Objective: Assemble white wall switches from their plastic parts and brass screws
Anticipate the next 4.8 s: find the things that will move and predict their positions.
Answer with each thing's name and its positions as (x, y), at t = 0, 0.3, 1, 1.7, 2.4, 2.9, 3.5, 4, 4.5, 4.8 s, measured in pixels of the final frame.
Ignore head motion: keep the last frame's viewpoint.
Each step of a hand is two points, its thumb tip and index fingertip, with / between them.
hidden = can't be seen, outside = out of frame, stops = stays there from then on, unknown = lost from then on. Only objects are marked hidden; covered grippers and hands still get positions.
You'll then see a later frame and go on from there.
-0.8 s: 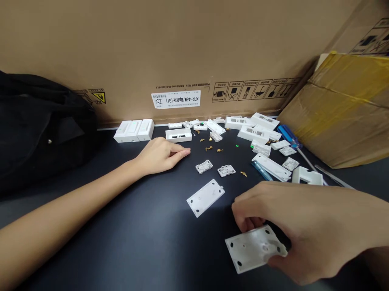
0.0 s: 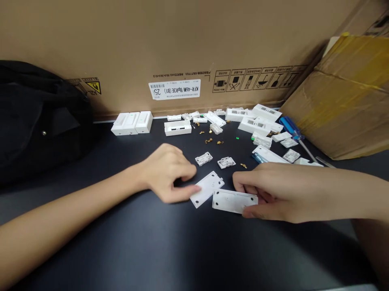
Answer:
white plastic backplate with four holes: (235, 202) (234, 203) (240, 240) (240, 240) (240, 240) (241, 244) (220, 225) stops
white plastic backplate with four holes: (207, 188) (203, 191) (203, 196) stops
left hand: (197, 184)/(178, 181) (189, 196)/(177, 193) (182, 190)/(175, 189) (187, 179)/(179, 183) (183, 163)/(171, 169) (188, 160)/(171, 168) (184, 158)/(192, 159) (192, 181)/(195, 170) (197, 170)/(206, 159) (199, 172)/(197, 162)
right hand: (247, 210)/(260, 203) (238, 187)/(252, 185) (233, 166)/(229, 162) (234, 164)/(230, 158) (233, 160)/(230, 150) (261, 234)/(236, 234) (225, 195)/(229, 188) (232, 167)/(228, 163) (234, 174)/(229, 164) (226, 167)/(222, 159)

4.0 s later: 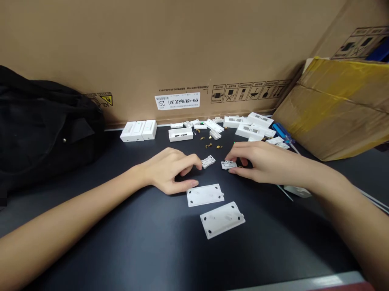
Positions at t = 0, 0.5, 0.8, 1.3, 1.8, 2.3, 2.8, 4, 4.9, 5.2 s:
small white switch module: (208, 162) (208, 162) (205, 164) (202, 167) (202, 166) (201, 166) (193, 170) (198, 168) stops
small brass terminal piece: (219, 147) (219, 147) (219, 147) (219, 148) (221, 149) (223, 151) (212, 160) (202, 163) stops
left hand: (196, 181)/(198, 172) (200, 171)/(207, 162) (201, 174)/(199, 165) (199, 170)/(197, 166) (198, 170)/(199, 165) (202, 176)/(198, 164) (202, 186)/(198, 161) (193, 175)/(200, 159) (198, 179)/(202, 163) (200, 179)/(203, 164)
right hand: (230, 169)/(227, 165) (232, 174)/(228, 166) (225, 168)/(222, 162) (223, 148)/(219, 146) (228, 151)/(224, 152) (231, 151)/(227, 155) (220, 160)/(216, 159) (211, 162)/(204, 165) (228, 143)/(218, 141) (223, 145)/(209, 141)

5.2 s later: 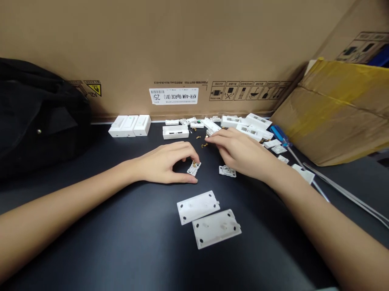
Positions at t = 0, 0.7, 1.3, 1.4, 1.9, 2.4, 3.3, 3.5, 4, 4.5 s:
small brass terminal piece: (204, 145) (211, 151) (203, 166) (203, 167) (203, 166) (201, 167) (201, 167) hidden hidden hidden
left hand: (194, 180)/(197, 165) (192, 174)/(190, 170) (192, 177)/(195, 170) (192, 177)/(197, 169) (192, 176)/(199, 172) (193, 175)/(199, 173) (193, 176)/(200, 171) (193, 175)/(198, 171) (193, 176)/(198, 173) (192, 176)/(198, 174)
right hand: (220, 145)/(205, 140) (216, 151)/(215, 154) (209, 165)/(207, 170) (209, 166)/(207, 170) (209, 163)/(203, 167) (210, 164)/(203, 170) (210, 163)/(209, 168) (211, 164)/(209, 168) (212, 164)/(210, 170) (208, 165)/(207, 172)

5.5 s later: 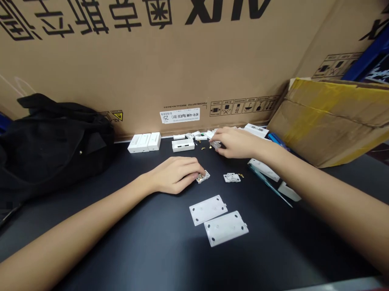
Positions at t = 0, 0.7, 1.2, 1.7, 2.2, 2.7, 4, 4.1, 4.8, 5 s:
small white switch module: (203, 177) (203, 178) (204, 178) (206, 179) (202, 176) (201, 176) (203, 180) (203, 180) (199, 185) (199, 184)
small white switch module: (232, 178) (232, 178) (232, 178) (232, 178) (232, 178) (232, 178) (212, 167) stops
small white switch module: (216, 145) hidden hidden hidden hidden (225, 148) stops
small brass terminal piece: (203, 148) (203, 148) (203, 148) (203, 148) hidden hidden hidden hidden hidden (221, 175)
small brass terminal piece: (210, 147) (210, 147) (213, 151) (216, 154) (219, 158) stops
left hand: (197, 175)/(204, 176) (196, 179)/(201, 177) (200, 182)/(200, 177) (201, 181)/(198, 183) (202, 186)/(198, 180) (191, 176)/(205, 171) (199, 188)/(202, 175) (200, 188)/(201, 176) (195, 190)/(193, 181) (198, 193)/(192, 181)
right hand: (220, 147)/(215, 146) (215, 147)/(213, 151) (218, 152)/(215, 155) (215, 149)/(212, 153) (212, 149)/(205, 152) (236, 160)/(236, 160) (215, 170)/(213, 163) (219, 167)/(216, 161) (234, 171)/(230, 173) (227, 174)/(224, 178)

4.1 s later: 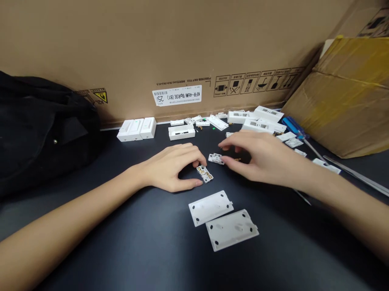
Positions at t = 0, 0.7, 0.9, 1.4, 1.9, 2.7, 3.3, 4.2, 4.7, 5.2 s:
small white switch module: (205, 174) (200, 180) (201, 178) (203, 178) stops
small brass terminal piece: hidden hidden (225, 167) (221, 162) (221, 159) (206, 173) hidden hidden (204, 176) hidden
left hand: (201, 183)/(202, 168) (196, 185)/(193, 175) (199, 189)/(192, 175) (197, 189)/(201, 174) (197, 186)/(204, 177) (199, 187)/(203, 183) (200, 187)/(201, 185) (200, 187)/(201, 186) (200, 185)/(200, 184) (201, 183)/(203, 183)
right hand: (224, 158)/(220, 151) (243, 162)/(237, 165) (234, 167)/(231, 171) (229, 160)/(221, 162) (228, 158)/(225, 161) (218, 172)/(213, 178) (217, 176)/(206, 181) unknown

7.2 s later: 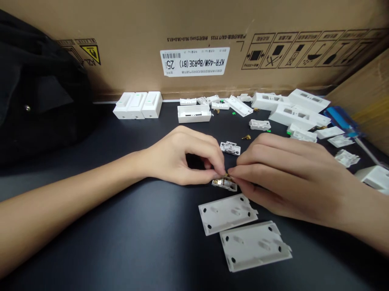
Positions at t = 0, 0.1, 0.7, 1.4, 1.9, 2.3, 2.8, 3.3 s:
left hand: (220, 175)/(223, 182) (220, 174)/(223, 182) (217, 184)/(225, 179) (215, 186)/(220, 189) stops

